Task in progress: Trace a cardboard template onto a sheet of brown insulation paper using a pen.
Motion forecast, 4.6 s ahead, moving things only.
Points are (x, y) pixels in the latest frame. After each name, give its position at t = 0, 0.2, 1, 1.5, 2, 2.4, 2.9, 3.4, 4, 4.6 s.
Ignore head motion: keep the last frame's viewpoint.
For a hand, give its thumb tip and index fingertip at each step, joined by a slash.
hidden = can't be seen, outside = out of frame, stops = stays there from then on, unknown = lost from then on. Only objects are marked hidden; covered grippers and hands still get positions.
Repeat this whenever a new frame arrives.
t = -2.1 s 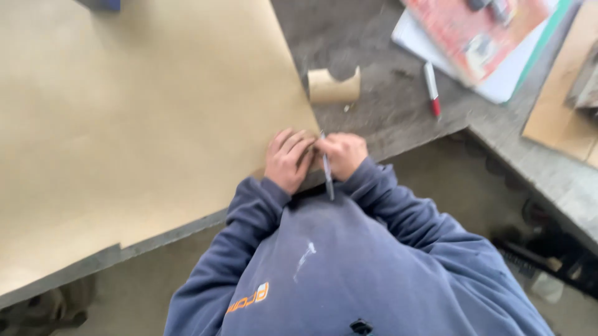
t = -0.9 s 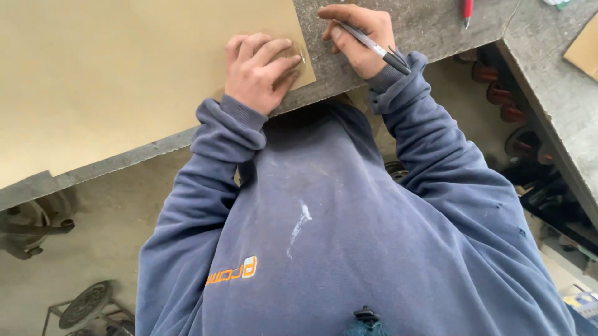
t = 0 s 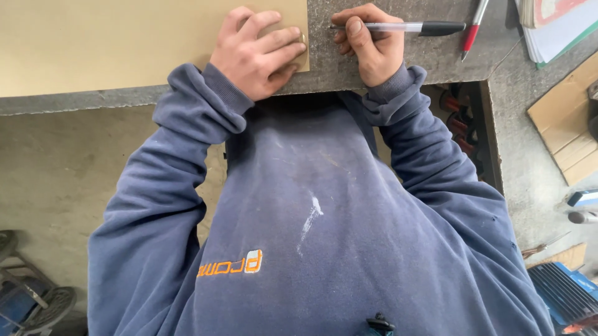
clear ballpoint pen with black cap: (397, 28) (399, 26) (400, 32) (396, 33) (380, 25) (367, 18) (363, 35) (365, 35) (373, 42) (371, 43)
small brown curved template: (298, 41) (301, 51) (303, 51) (304, 55) (307, 48) (309, 45) (311, 53) (313, 54) (314, 44) (312, 43)
left hand: (286, 67)/(297, 47) (287, 66)/(294, 47) (290, 64)/(297, 47) (292, 70)/(295, 52) (294, 67)/(302, 51) (303, 61)/(310, 46) (307, 69)/(315, 51) (310, 71)/(316, 52) (300, 65)/(307, 47) (301, 64)/(307, 45)
right hand: (353, 22)/(339, 20) (353, 24)/(342, 25) (348, 27)/(341, 35) (343, 29)/(338, 33) (339, 21)/(336, 29) (318, 10)/(338, 15) (313, 25)/(333, 30) (314, 25)/(335, 30) (325, 23)/(344, 31) (325, 26)/(343, 34)

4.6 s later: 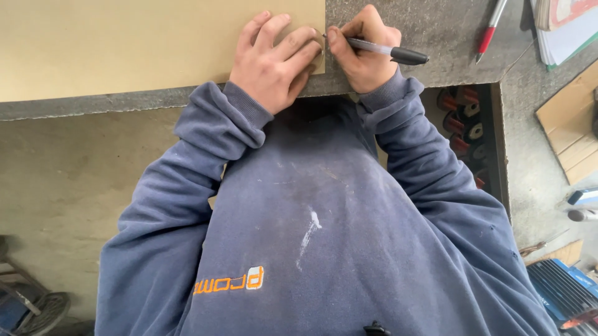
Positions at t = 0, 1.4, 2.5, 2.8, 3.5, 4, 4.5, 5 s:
clear ballpoint pen with black cap: (376, 48) (366, 79) (372, 77) (374, 75) (373, 74) (368, 82) (360, 88) (358, 90)
right hand: (329, 30)/(348, 38) (327, 55)/(344, 59) (330, 53)/(346, 54) (332, 54)/(347, 55) (330, 56)/(345, 57) (323, 68)/(339, 70) (314, 78)/(331, 77) (311, 84)/(330, 81)

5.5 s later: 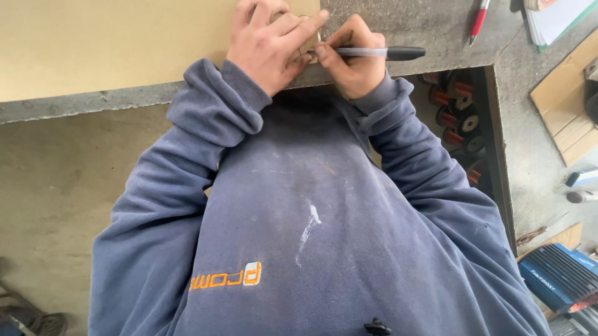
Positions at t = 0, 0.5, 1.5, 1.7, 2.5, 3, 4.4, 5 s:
clear ballpoint pen with black cap: (366, 52) (357, 51) (359, 56) (360, 55) (357, 58) (384, 35) (369, 19) (368, 19)
left hand: (303, 56)/(318, 16) (304, 56)/outside (299, 58)/(301, 44) (300, 65)/(300, 47) (298, 68)/(300, 50) (301, 59)/(299, 50) (311, 43)/(314, 30) (310, 47)/(315, 31)
right hand: (320, 43)/(335, 44) (311, 37)/(328, 41) (313, 45)/(331, 49) (312, 46)/(330, 50) (311, 51)/(329, 55) (330, 38)/(342, 42) (318, 14)/(338, 18) (318, 13)/(339, 18)

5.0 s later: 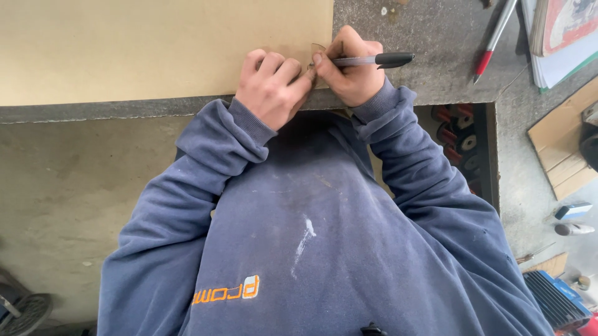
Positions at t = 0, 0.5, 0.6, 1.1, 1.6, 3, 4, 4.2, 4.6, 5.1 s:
clear ballpoint pen with black cap: (363, 61) (362, 63) (362, 61) (361, 61) (363, 58) (339, 77) (397, 54) (394, 59) (392, 62) (387, 63)
left hand: (306, 84)/(311, 70) (305, 82)/(304, 75) (303, 83)/(304, 74) (300, 89)/(299, 84) (305, 87)/(303, 82) (301, 78)/(312, 65) (315, 81)/(324, 71) stops
right hand: (315, 53)/(335, 58) (315, 48)/(333, 54) (315, 48)/(334, 53) (314, 45)/(332, 49) (317, 42)/(334, 46) (325, 55)/(324, 42) (355, 41)/(368, 40) (348, 45)/(365, 48) (345, 47)/(364, 52) (340, 48)/(361, 52)

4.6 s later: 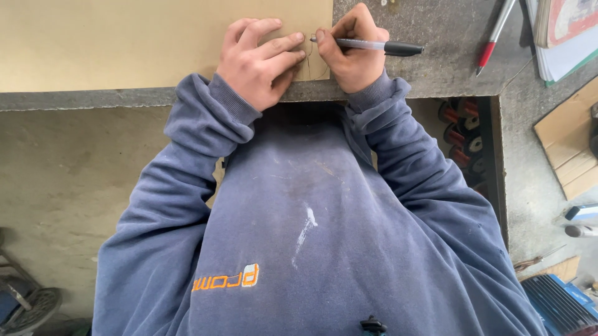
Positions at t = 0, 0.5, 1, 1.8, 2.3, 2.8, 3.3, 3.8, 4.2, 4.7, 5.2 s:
clear ballpoint pen with black cap: (368, 45) (363, 46) (360, 46) (359, 51) (359, 55) (360, 55) (359, 57) (353, 66) stops
right hand: (318, 30)/(339, 35) (313, 31)/(336, 36) (312, 30)/(336, 34) (314, 38)/(335, 44) (315, 45)/(335, 50) (314, 48)/(335, 53) (311, 53)/(331, 55) (308, 63)/(329, 65) (306, 66)/(327, 66) (312, 56)/(333, 58) (306, 65)/(326, 66)

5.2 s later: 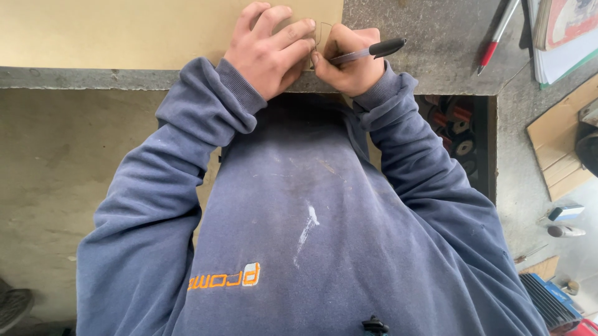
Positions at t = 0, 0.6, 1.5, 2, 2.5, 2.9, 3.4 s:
clear ballpoint pen with black cap: (360, 54) outside outside outside outside outside outside
right hand: (311, 55)/(331, 56) outside outside outside outside outside outside

